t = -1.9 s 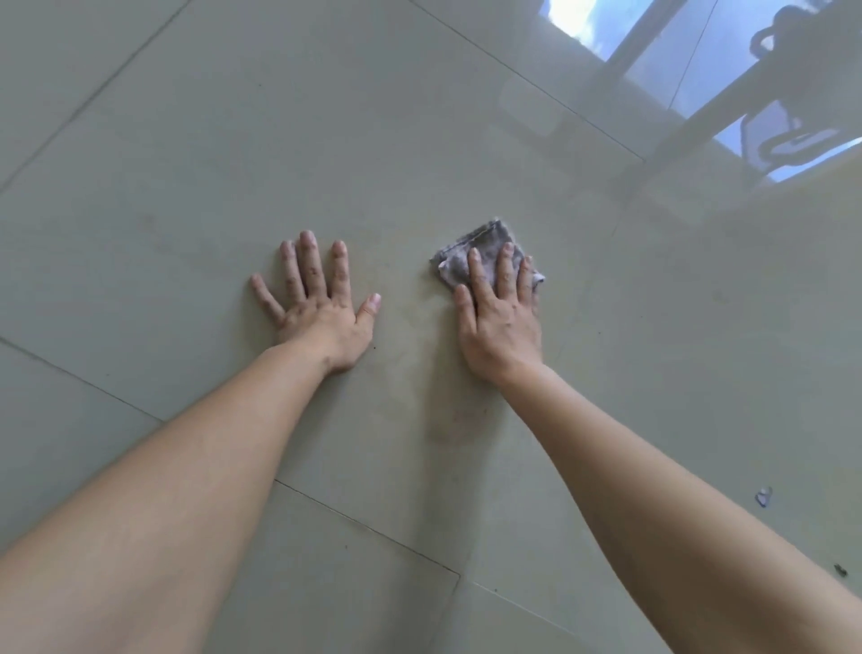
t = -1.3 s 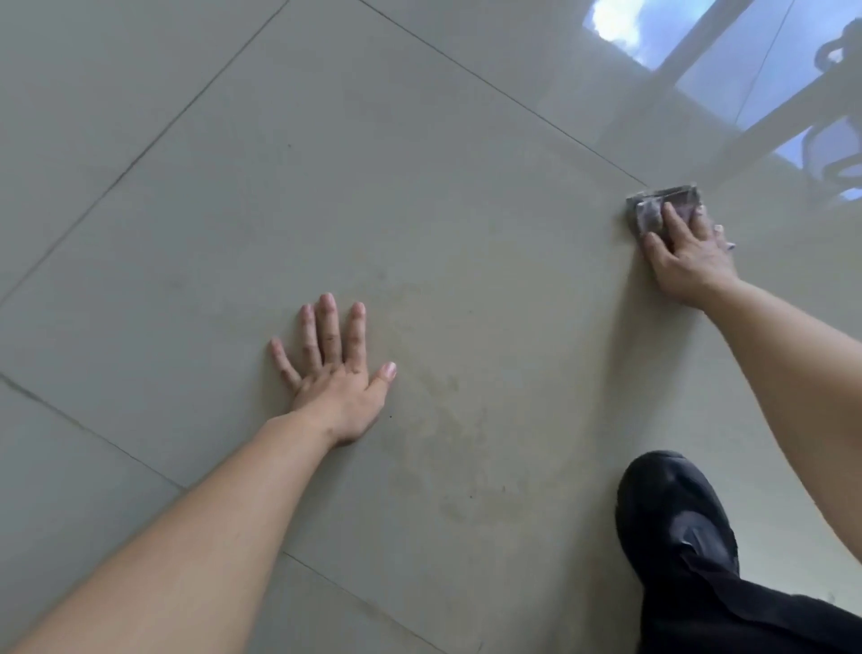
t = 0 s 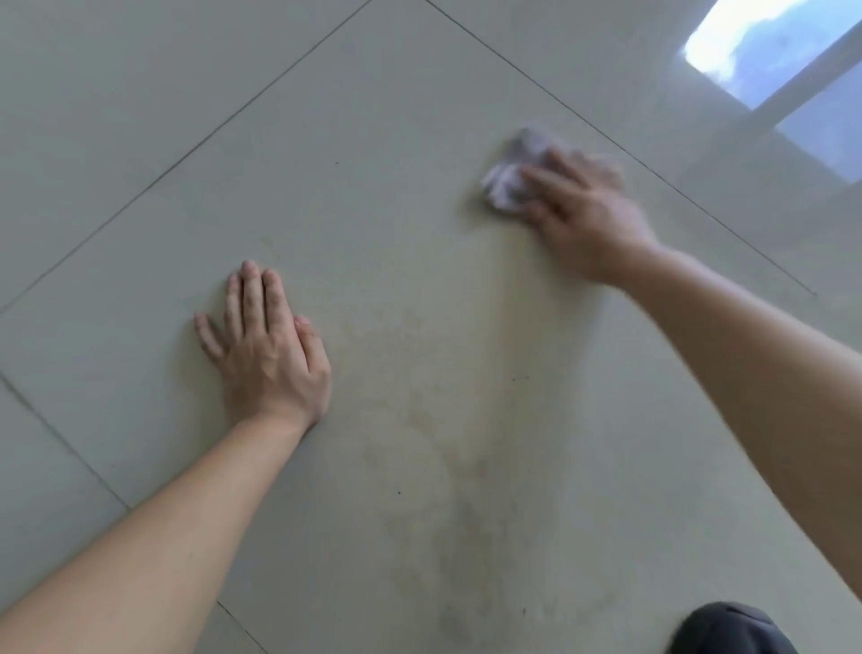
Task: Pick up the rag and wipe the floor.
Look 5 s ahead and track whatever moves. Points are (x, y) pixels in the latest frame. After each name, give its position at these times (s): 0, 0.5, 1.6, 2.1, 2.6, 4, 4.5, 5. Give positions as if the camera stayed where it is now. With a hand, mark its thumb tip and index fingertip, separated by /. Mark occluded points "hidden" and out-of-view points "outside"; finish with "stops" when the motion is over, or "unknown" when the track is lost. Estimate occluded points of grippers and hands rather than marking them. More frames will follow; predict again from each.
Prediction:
gray folded rag: (525, 175) (347, 234) (305, 61) outside (707, 171) (837, 129) (688, 142) (609, 112)
left hand: (296, 320)/(262, 276) (301, 320)/(268, 279) (304, 319)/(270, 281) (305, 318)/(270, 281) (304, 317)/(267, 286) (641, 35)/outside (568, 133)/(537, 92) (505, 103)/(471, 64)
right hand: (531, 198)/(524, 169) (350, 268)/(327, 232) (300, 86)/(290, 64) (475, 9)/outside (701, 203)/(684, 161) (823, 151)/(809, 124) (704, 170)/(667, 154) (620, 141)/(587, 118)

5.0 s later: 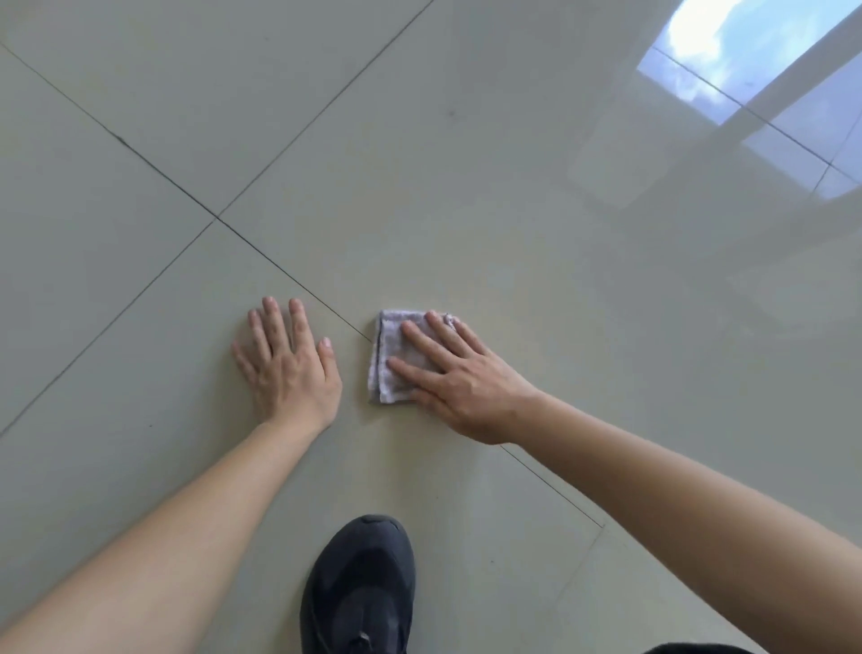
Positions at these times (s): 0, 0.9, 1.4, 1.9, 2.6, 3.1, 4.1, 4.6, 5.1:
gray folded rag: (411, 355) (443, 140) (319, 139) (436, 219) (648, 301) (687, 287) (700, 180) (503, 171) (468, 126)
left hand: (319, 341)/(287, 302) (274, 315)/(234, 282) (280, 312)/(231, 282) (280, 315)/(239, 284) (441, 225)/(375, 171) (461, 259)/(378, 175) (448, 287)/(383, 164) (448, 288)/(380, 165) (410, 236)/(290, 181)
right hand: (416, 390)/(394, 356) (431, 159)/(438, 129) (331, 165)/(320, 137) (444, 244)/(426, 211) (631, 325)/(645, 288) (652, 307)/(681, 280) (678, 194)/(700, 181) (501, 192)/(497, 155) (458, 159)/(458, 118)

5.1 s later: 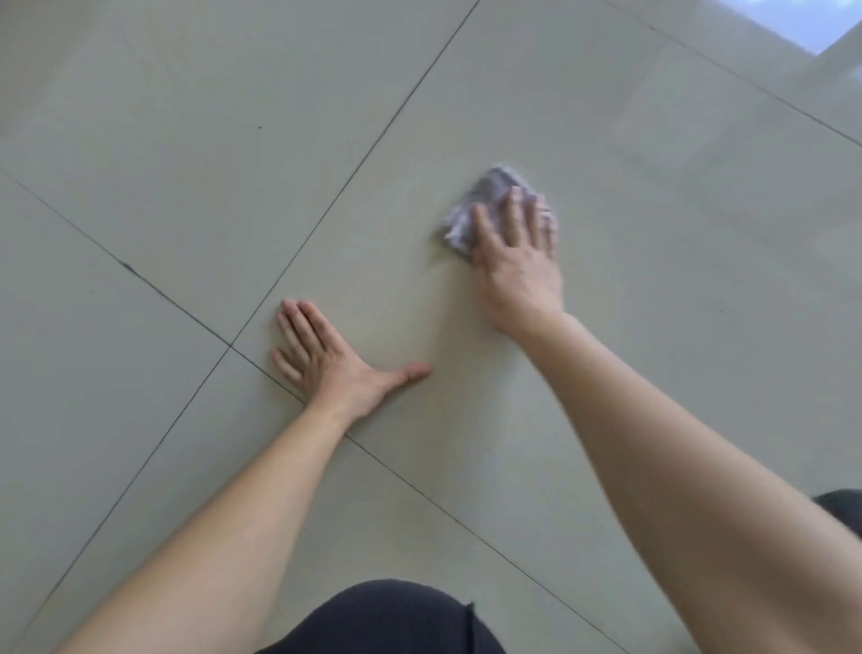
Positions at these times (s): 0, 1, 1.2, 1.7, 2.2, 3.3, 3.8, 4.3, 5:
gray folded rag: (496, 213) (446, 100) (610, 121) (838, 238) (452, 119) (772, 99) (536, 117) outside outside
left hand: (436, 367)/(302, 302) (433, 361)/(298, 302) (439, 363)/(303, 297) (506, 254)/(405, 136) (512, 243)/(396, 146) (521, 244)/(409, 144) (522, 246)/(410, 143) (547, 177)/(418, 149) (601, 245)/(573, 186)
right hand: (486, 253)/(483, 202) (443, 137)/(437, 100) (594, 144)/(601, 107) (808, 258)/(840, 227) (459, 147)/(437, 116) (738, 124)/(768, 87) (532, 150)/(526, 109) outside outside

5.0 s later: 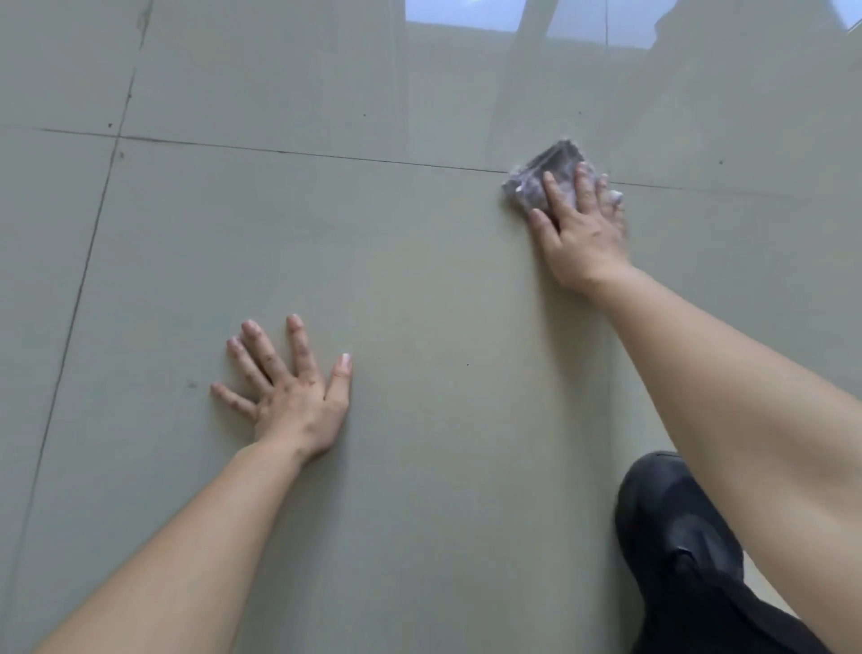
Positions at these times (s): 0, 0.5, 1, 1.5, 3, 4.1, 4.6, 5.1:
gray folded rag: (559, 185) (439, 404) (488, 442) hidden hidden hidden hidden hidden
left hand: (343, 358)/(289, 317) (317, 357)/(289, 320) (370, 524)/(341, 491) unknown
right hand: (536, 211)/(552, 175) (425, 453)/(422, 411) (520, 485)/(482, 426) unknown

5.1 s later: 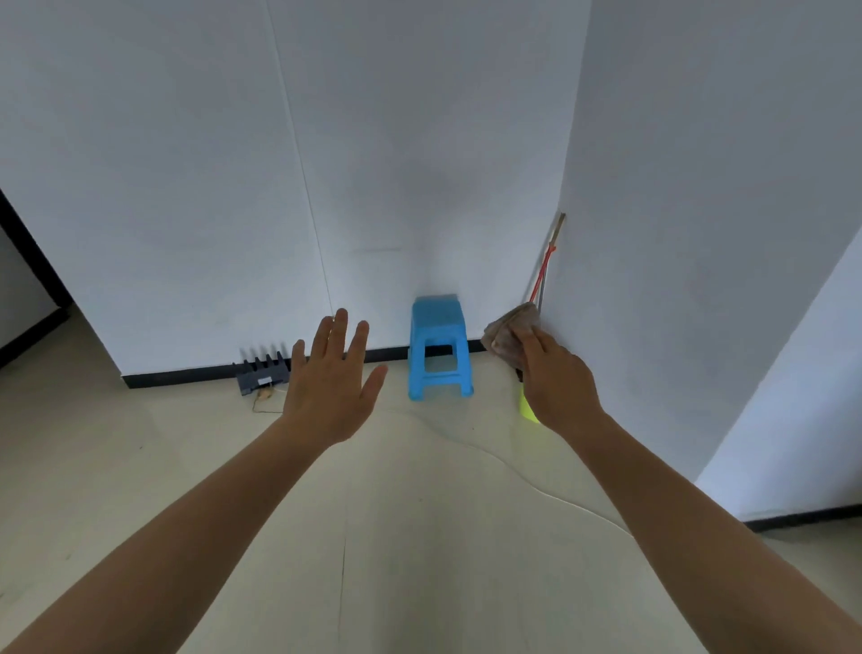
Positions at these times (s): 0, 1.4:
gray folded rag: (512, 334) (455, 246)
left hand: (380, 363)/(360, 321) (425, 252)/(421, 247)
right hand: (532, 368)/(521, 329) (460, 251)/(457, 244)

